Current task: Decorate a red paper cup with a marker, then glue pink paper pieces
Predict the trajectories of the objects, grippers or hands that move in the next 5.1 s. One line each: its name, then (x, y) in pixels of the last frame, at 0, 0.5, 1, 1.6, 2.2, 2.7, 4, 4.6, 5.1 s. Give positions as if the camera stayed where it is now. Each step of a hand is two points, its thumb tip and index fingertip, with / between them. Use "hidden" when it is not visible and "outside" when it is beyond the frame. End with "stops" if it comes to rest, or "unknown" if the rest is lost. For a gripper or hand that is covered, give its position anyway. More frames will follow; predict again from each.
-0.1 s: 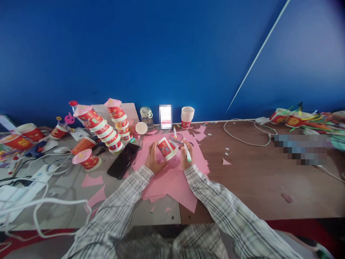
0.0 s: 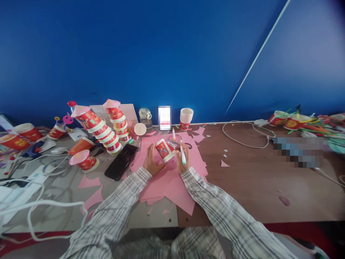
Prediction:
white marker with green tip: (183, 155) (177, 156) (180, 153) (185, 151) (181, 147) stops
right hand: (178, 151)/(180, 143) (171, 157)/(174, 145) unknown

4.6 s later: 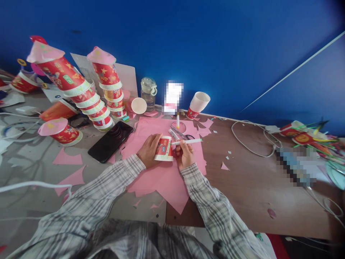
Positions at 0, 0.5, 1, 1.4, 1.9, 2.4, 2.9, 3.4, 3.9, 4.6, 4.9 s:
white marker with green tip: (186, 142) (186, 142) (183, 143) (183, 143) (181, 143) (181, 144) (179, 144) (183, 142) stops
right hand: (182, 141)/(181, 146) (182, 141)/(180, 146) (179, 143)/(177, 147) (178, 144)/(176, 148) (177, 144)/(175, 147) (176, 145)/(174, 146) (174, 144)/(172, 145) (177, 143)/(174, 143) stops

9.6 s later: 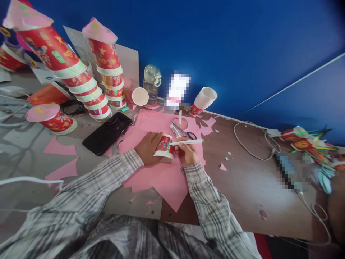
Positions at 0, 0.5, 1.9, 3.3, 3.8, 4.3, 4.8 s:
right hand: (180, 142)/(178, 141) (180, 144)/(178, 142) (180, 148)/(177, 147) (178, 148)/(174, 147) (178, 146)/(174, 144) stops

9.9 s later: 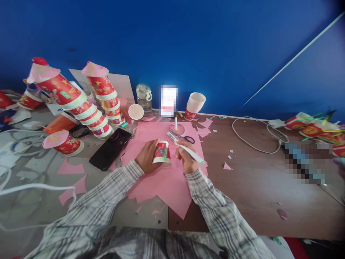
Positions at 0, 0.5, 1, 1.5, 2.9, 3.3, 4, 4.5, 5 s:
red paper cup: (162, 153) (158, 148) (160, 146) (159, 147) (161, 150) stops
white marker with green tip: (190, 153) (172, 160) (174, 158) (174, 158) (182, 150) stops
left hand: (165, 162)/(160, 139) (165, 158)/(152, 133) (164, 156)/(151, 133) (163, 155)/(151, 133) (163, 157)/(157, 137) stops
right hand: (179, 149)/(177, 143) (167, 160)/(166, 145) (170, 155)/(169, 144) (169, 158)/(168, 145) (177, 147)/(175, 148) (178, 147)/(176, 149) stops

